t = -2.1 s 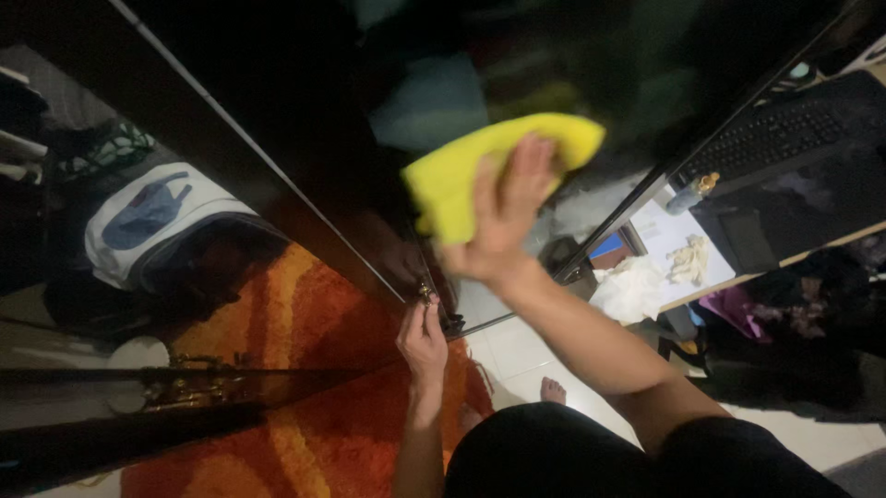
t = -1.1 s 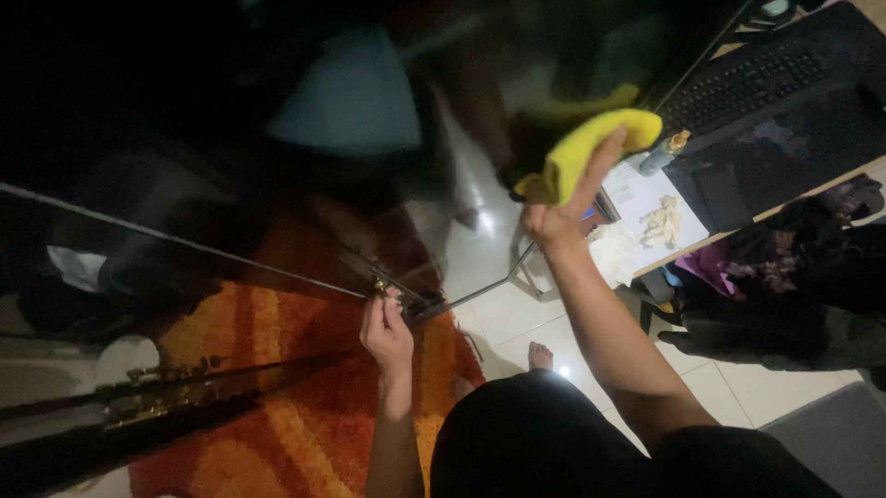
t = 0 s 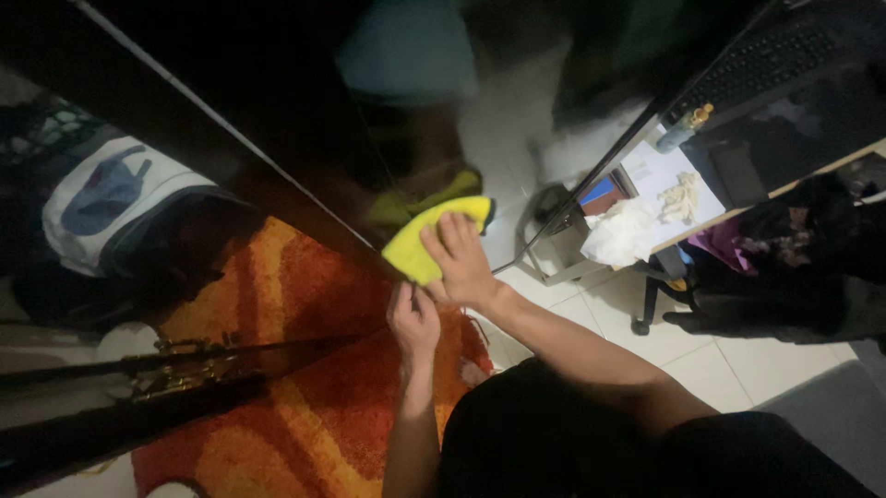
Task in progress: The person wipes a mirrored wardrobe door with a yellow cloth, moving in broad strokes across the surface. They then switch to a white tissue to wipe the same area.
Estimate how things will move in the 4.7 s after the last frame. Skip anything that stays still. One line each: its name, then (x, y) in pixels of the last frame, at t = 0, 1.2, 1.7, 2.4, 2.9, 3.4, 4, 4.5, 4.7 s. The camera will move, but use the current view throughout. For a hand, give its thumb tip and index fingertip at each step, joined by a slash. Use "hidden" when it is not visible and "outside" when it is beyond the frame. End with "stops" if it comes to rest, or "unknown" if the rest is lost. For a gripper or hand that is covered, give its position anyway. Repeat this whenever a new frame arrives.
yellow cleaning cloth: (435, 235) (620, 131) (680, 126) (642, 176) outside (662, 2) (493, 216) outside outside
left hand: (419, 283)/(420, 275) (660, 126)/(635, 98) (715, 132)/(696, 98) (661, 177)/(664, 149) outside outside (527, 199)/(491, 195) outside unknown
right hand: (427, 270)/(427, 227) (755, 167)/(753, 138) (768, 157)/(762, 134) (761, 163)/(752, 140) (743, 162)/(735, 139) (755, 136)/(771, 100) (797, 43)/outside (824, 41)/outside (821, 36)/(785, 12)

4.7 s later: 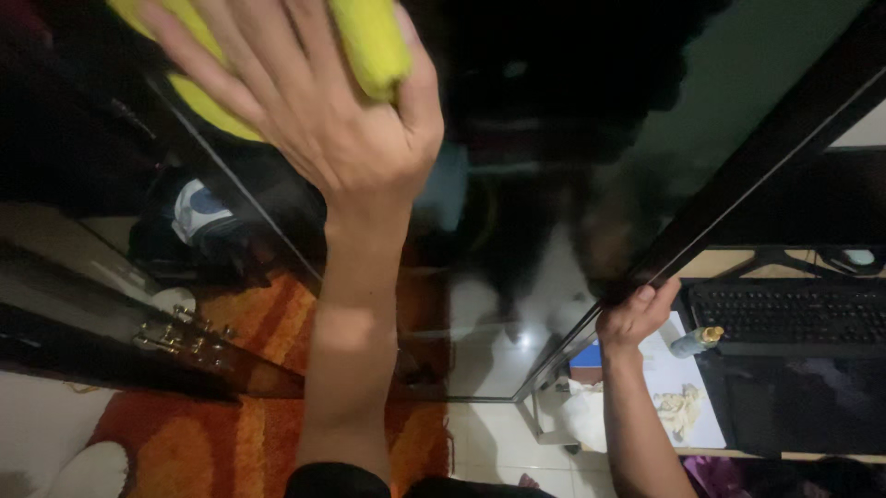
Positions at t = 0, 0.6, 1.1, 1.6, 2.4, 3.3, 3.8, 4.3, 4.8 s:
yellow cleaning cloth: (270, 48) (588, 51) (694, 65) (663, 214) (378, 91) (415, 296) (512, 134) (689, 202) (625, 287)
left hand: (394, 30)/outside (734, 64)/outside (825, 104)/outside (700, 244)/(722, 178) (487, 102)/(407, 19) (450, 299)/(425, 278) (608, 178)/(556, 77) (731, 250)/(737, 176) (648, 301)/(659, 261)
right hand: (646, 287)/(649, 265) (643, 290)/(644, 264) (628, 287)/(632, 264) (631, 275)/(652, 250) (660, 283)/(651, 263) (659, 289)/(645, 267) (654, 290)/(641, 268) (651, 295)/(654, 262) (654, 262)/(666, 252)

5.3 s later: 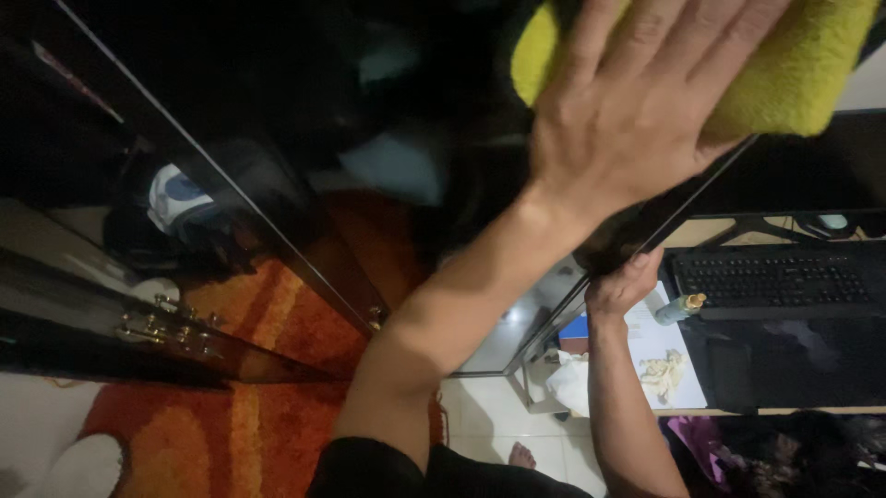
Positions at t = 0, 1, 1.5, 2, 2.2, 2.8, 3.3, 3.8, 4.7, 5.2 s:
yellow cleaning cloth: (699, 58) (543, 243) (496, 103) (452, 299) (442, 316) (371, 178) (349, 78) (399, 233) (401, 161) (467, 42)
left hand: (818, 128)/outside (580, 268)/(578, 211) (574, 137)/(556, 19) (486, 304)/(482, 276) (469, 317)/(467, 300) (437, 187)/(388, 143) (472, 77)/outside (445, 240)/(414, 212) (472, 169)/(420, 123) (596, 53)/outside
right hand: (641, 258)/(640, 224) (651, 263)/(646, 227) (656, 271)/(652, 232) (651, 275)/(653, 239) (655, 267)/(647, 239) (652, 264)/(641, 239) (661, 270)/(651, 238) (654, 271)/(645, 237) (646, 260)/(643, 226) (652, 261)/(641, 230)

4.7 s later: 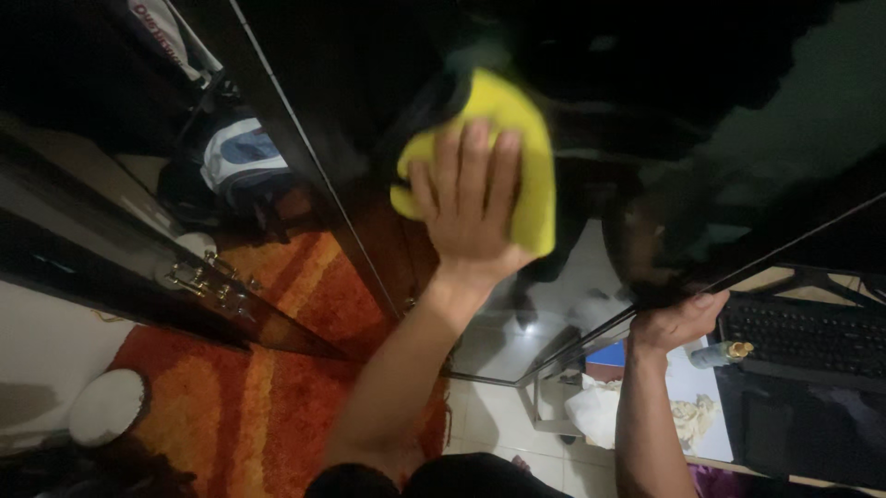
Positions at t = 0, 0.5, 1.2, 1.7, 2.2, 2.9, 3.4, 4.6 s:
yellow cleaning cloth: (478, 166) (579, 61) (535, 268) (567, 202) (721, 100) (613, 315) (701, 241) (627, 322)
left hand: (547, 184)/(506, 132) (717, 89)/outside (574, 280)/(555, 247) (630, 231)/(614, 176) (846, 151)/(821, 16) (642, 329)/(649, 297) (750, 282)/(763, 220) (646, 334)/(661, 296)
right hand: (706, 300)/(704, 264) (712, 303)/(701, 268) (706, 301)/(694, 270) (705, 306)/(705, 262) (705, 317)/(704, 264) (701, 316)/(702, 263) (701, 316)/(686, 265) (710, 311)/(704, 266)

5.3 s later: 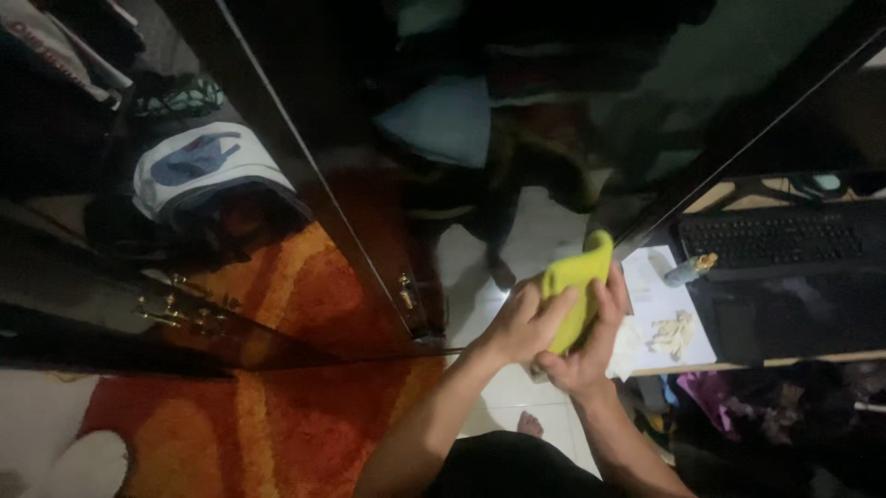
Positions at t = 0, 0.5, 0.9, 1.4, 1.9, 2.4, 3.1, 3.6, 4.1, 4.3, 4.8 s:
yellow cleaning cloth: (574, 290) (690, 260) (601, 168) (305, 146) (465, 85) (588, 120) outside outside (563, 25) (597, 59) (530, 228)
left hand: (575, 292)/(582, 281) (439, 271)/(443, 248) (391, 279)/(393, 268) (374, 283)/(375, 274) (343, 278)/(343, 269) (344, 283)/(342, 280) (345, 284)/(341, 279) (342, 281)/(338, 275) (349, 288)/(345, 282) (358, 295)/(354, 290) (347, 304)/(345, 293)
right hand: (544, 352)/(600, 284) (652, 298)/(704, 285) (538, 176)/(622, 173) (253, 180)/(283, 125) (397, 131)/(464, 60) (515, 128)/(597, 101) (51, 45)/outside unknown

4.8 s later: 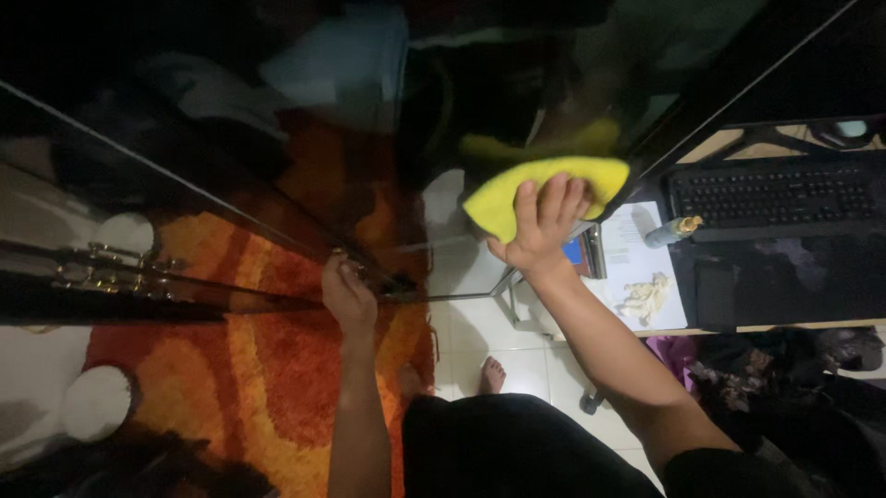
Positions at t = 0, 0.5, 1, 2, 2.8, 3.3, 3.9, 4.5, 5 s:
yellow cleaning cloth: (544, 194) (529, 231) (439, 115) (396, 253) (533, 200) (507, 247) (529, 228) (540, 126) (437, 223)
left hand: (346, 266)/(344, 254) (356, 266)/(359, 254) (352, 267)/(354, 251) (339, 271)/(327, 248) (324, 270)/(308, 253) (323, 272)/(310, 256) (329, 271)/(315, 255) (335, 270)/(321, 253) (337, 271)/(323, 252)
right hand: (488, 235)/(528, 181) (486, 257)/(516, 220) (355, 171)/(418, 97) (369, 271)/(382, 253) (462, 217)/(535, 191) (462, 253)/(504, 241) (482, 232)/(523, 222) (469, 141)/(561, 92) (385, 231)/(419, 218)

